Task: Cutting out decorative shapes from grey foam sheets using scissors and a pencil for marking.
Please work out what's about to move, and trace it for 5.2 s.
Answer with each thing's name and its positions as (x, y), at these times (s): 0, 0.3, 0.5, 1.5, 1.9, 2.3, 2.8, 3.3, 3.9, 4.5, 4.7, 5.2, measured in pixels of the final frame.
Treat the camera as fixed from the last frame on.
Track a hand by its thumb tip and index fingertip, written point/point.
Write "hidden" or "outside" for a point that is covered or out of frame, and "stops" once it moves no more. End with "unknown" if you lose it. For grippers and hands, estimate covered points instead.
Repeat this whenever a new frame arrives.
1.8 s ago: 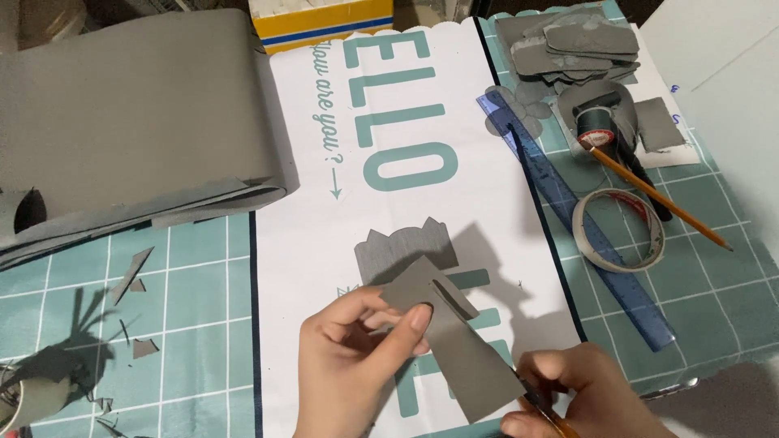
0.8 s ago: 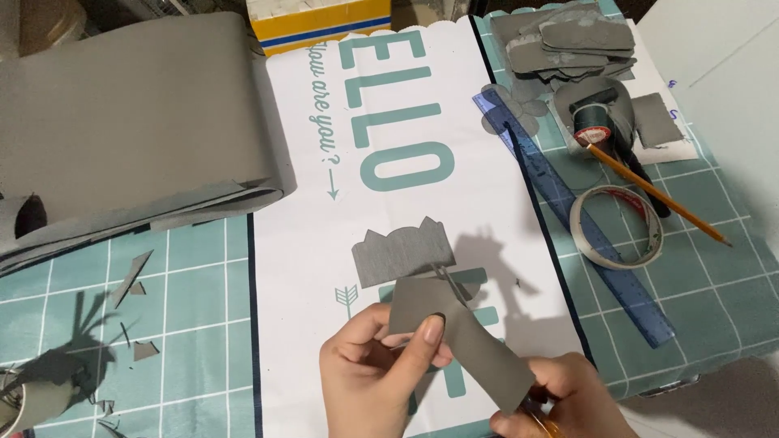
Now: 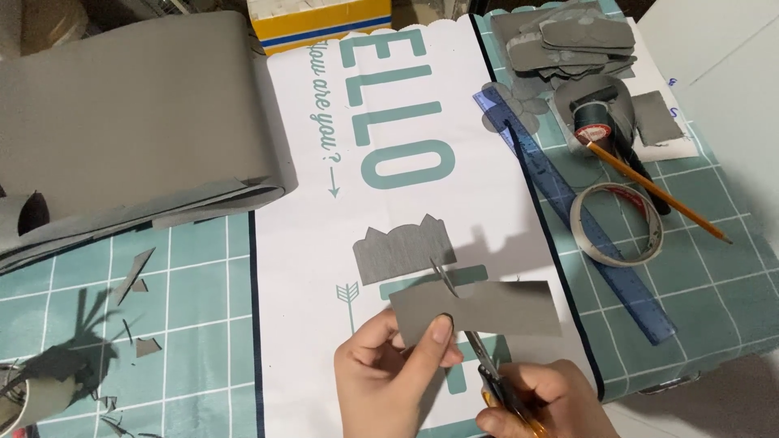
orange-handled scissors: (487, 369) (516, 351) (577, 248) (617, 231) (595, 223) (589, 219) (475, 218) (448, 219) (494, 187) (488, 191) (489, 183) (486, 190)
notched grey foam rectangle: (477, 309) (470, 308) (446, 307) (503, 286) (487, 304) (487, 309) (419, 257) (407, 256) (406, 252) (407, 256) (404, 254) (417, 254)
crown-shaped grey foam piece: (403, 251) (403, 251) (403, 251) (403, 251) (403, 251) (403, 251) (403, 251) (403, 251) (403, 251) (409, 233) (405, 230) (418, 233)
left hand: (444, 323)/(444, 334) (444, 329)/(436, 351) (443, 335)/(427, 358) (403, 272)/(403, 264) (291, 282)/(309, 251) (223, 270)/(243, 263) (376, 275)/(368, 259) (368, 262)/(368, 246) (396, 273)/(364, 213) (389, 283)/(376, 238) (375, 278)/(376, 229) (393, 272)/(388, 225)
right hand: (476, 410)/(506, 421) (512, 371)/(519, 395) (539, 303)/(529, 315) (557, 282)/(581, 256) (552, 289)/(525, 275) (549, 291)/(530, 265) (452, 252)/(467, 243) (478, 225)/(500, 235) (505, 228)/(524, 210) (503, 227)/(528, 202) (505, 223)/(525, 196) (506, 224)/(520, 196)

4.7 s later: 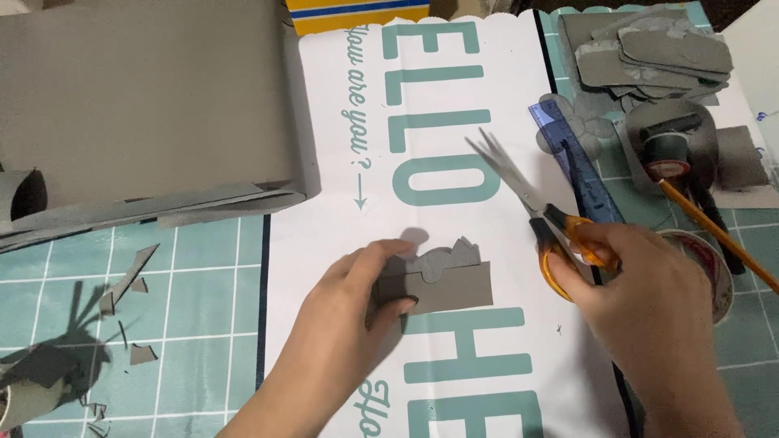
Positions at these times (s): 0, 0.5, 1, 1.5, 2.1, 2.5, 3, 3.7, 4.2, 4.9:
orange-handled scissors: (540, 214) (534, 220) (524, 216) (524, 216) (524, 216) (524, 216) (524, 216) (524, 216) (525, 218) (523, 209)
notched grey foam rectangle: (438, 290) (461, 303) (450, 297) (458, 295) (454, 287) (450, 290) (445, 300) stops
crown-shaped grey foam piece: (441, 259) (461, 273) (450, 265) (459, 258) (453, 255) (449, 257) (447, 270) stops
left hand: (401, 309)/(408, 254) (428, 317)/(427, 259) (424, 312)/(418, 267) (425, 309)/(412, 261) (422, 307)/(419, 284) (408, 297)/(405, 268) (411, 315)/(411, 285) (348, 247)/(346, 268) (280, 296)/(279, 282) (216, 214)/(253, 163)
right hand: (554, 262)/(581, 234) (554, 261)/(573, 231) (556, 252)/(546, 235) (524, 286)/(532, 289) (515, 276)/(521, 287) (502, 286)/(506, 295) (490, 297)/(508, 295) (564, 269)/(560, 269) (560, 275)/(565, 244) (545, 257)/(565, 233)

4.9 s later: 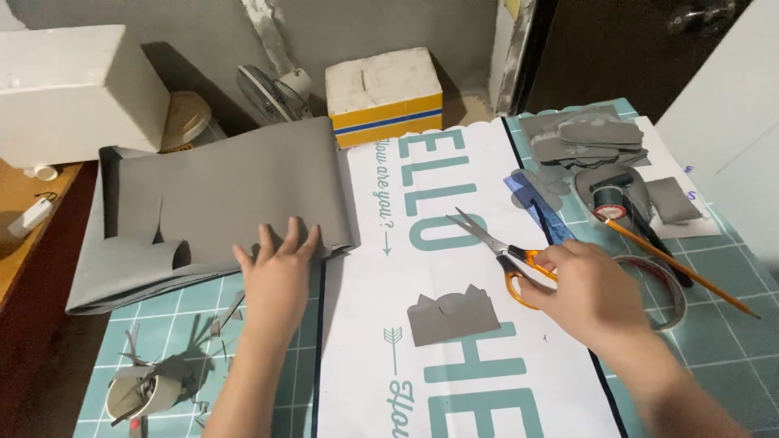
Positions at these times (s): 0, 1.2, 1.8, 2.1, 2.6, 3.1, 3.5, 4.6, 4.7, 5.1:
orange-handled scissors: (502, 249) (554, 201) (524, 216) (516, 223) (506, 230) (500, 240) (496, 245) (496, 250) stops
left hand: (286, 265)/(312, 230) (446, 312)/(438, 288) (552, 376)/(549, 329) (521, 360)/(537, 353) (395, 393)/(408, 389) (490, 378)/(479, 372) (489, 373)/(471, 376) unknown
right hand: (519, 282)/(537, 265) (551, 240)/(553, 235) (538, 256)/(554, 244) (531, 262)/(546, 248) (524, 270)/(538, 256) (517, 279)/(531, 257) stops

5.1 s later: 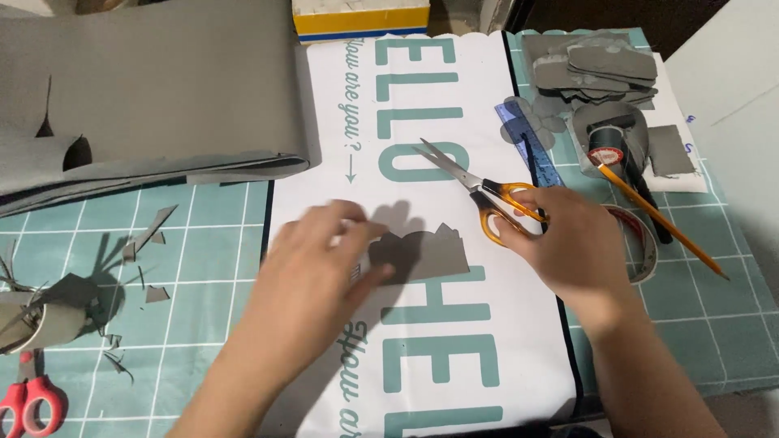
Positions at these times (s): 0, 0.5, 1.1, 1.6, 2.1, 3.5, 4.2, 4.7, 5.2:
orange-handled scissors: (477, 186) (516, 191) (623, 241) (543, 231) (500, 196) (448, 218) (645, 212) (645, 225) (640, 226)
notched grey foam rectangle: (424, 259) (424, 259) (424, 259) (424, 259) (424, 259) (405, 266) (559, 227) (564, 235) (564, 238)
crown-shaped grey foam piece: (421, 238) (421, 238) (421, 238) (421, 238) (421, 238) (407, 242) (564, 205) (568, 213) (570, 218)
left hand: (384, 272)/(373, 225) (405, 251)/(399, 207) (383, 291)/(378, 279) (383, 216)/(373, 213) (273, 193)/(245, 112) (272, 169)/(277, 121) (266, 167)/(293, 135) (330, 187)/(294, 125) (314, 164)/(271, 114)
right hand: (497, 221)/(521, 197) (505, 213)/(526, 211) (677, 185)/(652, 214) (536, 240)/(547, 223) (518, 224)/(526, 221) (435, 283)/(446, 223) (592, 249)/(618, 209) (599, 254)/(622, 221) (598, 253)/(620, 218)

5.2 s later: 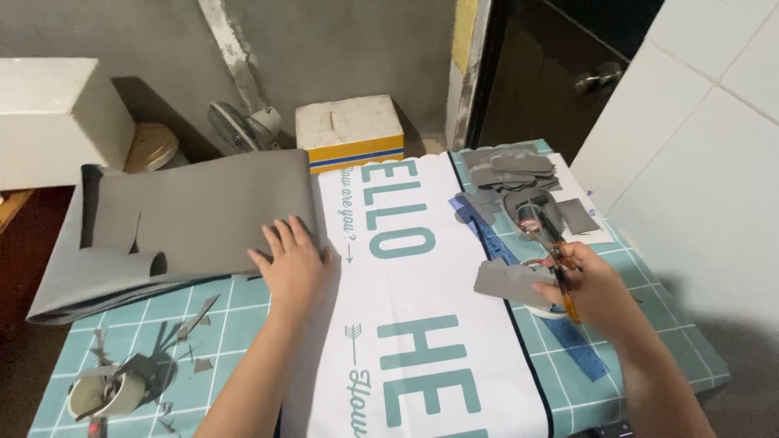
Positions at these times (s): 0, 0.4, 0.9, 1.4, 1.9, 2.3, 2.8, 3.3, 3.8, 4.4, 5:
orange-handled scissors: (559, 268) (558, 264) (555, 263) (561, 297) (550, 291) (550, 294) (550, 294) (551, 291) (560, 265) (511, 275) (487, 251)
notched grey foam rectangle: (511, 285) (509, 281) (507, 281) (508, 283) (501, 284) (501, 285) (500, 286) (500, 284) (503, 269) (467, 293) (421, 295)
crown-shaped grey foam piece: (515, 270) (513, 265) (510, 266) (511, 269) (507, 272) (507, 274) (508, 276) (509, 273) (504, 254) (465, 276) (424, 274)
flower-shaped grey foam piece: (478, 206) (478, 206) (478, 206) (478, 206) (487, 206) (486, 207) (483, 219) (483, 205) (434, 271) (404, 279) (411, 307)
blue plastic ruler: (542, 313) (542, 313) (542, 313) (542, 313) (542, 313) (542, 313) (542, 313) (483, 238) (445, 220) stops
left hand: (323, 253)/(292, 221) (304, 258)/(305, 235) (315, 261)/(311, 231) (475, 187)/(459, 183) (475, 206)/(457, 206) (488, 217)/(463, 205) (484, 225)/(455, 209) (481, 201)/(465, 210) (408, 279)/(409, 263) (378, 299)/(393, 292) (371, 289)/(396, 279)
right hand: (536, 292)/(545, 265) (538, 291)/(549, 266) (531, 286)/(544, 267) (529, 293)/(551, 275) (526, 298)/(545, 276) (526, 301)/(547, 281) (528, 301)/(548, 283) (528, 302)/(547, 280) (519, 272)/(547, 258) (479, 288)/(490, 264) (449, 278)/(468, 261)

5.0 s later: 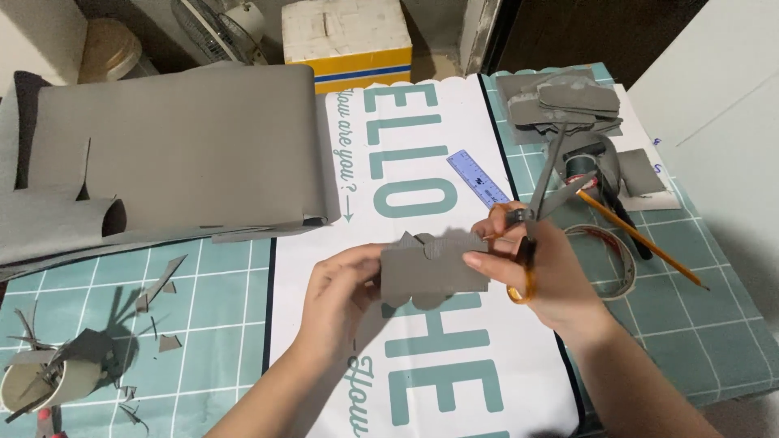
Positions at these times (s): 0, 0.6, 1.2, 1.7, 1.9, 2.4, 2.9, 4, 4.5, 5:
orange-handled scissors: (529, 225) (507, 238) (515, 233) (521, 228) (572, 209) (510, 244) (558, 218) (472, 303) (465, 287) (465, 287)
notched grey foam rectangle: (433, 270) (426, 263) (430, 265) (439, 256) (464, 228) (414, 286) (458, 236) (479, 233) stops
crown-shaped grey foam piece: (438, 242) (431, 238) (433, 241) (442, 236) (465, 203) (416, 258) (458, 214) (478, 214) stops
flower-shaped grey foam piece: (425, 299) (426, 222) (425, 227) (417, 231) (392, 236) (394, 245) (380, 238) (353, 233) (358, 240) (366, 246)
orange pencil: (641, 240) (641, 240) (641, 240) (641, 240) (641, 240) (641, 240) (641, 240) (641, 240) (608, 212) (688, 223)
left hand: (371, 269)/(405, 255) (418, 263)/(415, 229) (412, 269)/(412, 236) (412, 266)/(401, 253) (379, 241)/(385, 232) (404, 253)/(436, 248) (376, 241)/(379, 241) (324, 231)/(330, 220) (330, 233)/(336, 227) (340, 235)/(352, 231)
right hand: (473, 257)/(501, 235) (459, 255)/(489, 233) (458, 257)/(500, 261) (466, 249)/(499, 242) (497, 227)/(522, 227) (447, 269)/(478, 257) (486, 230)/(523, 229) (541, 314)/(522, 317) (633, 275)/(621, 244) (710, 266)/(713, 261)

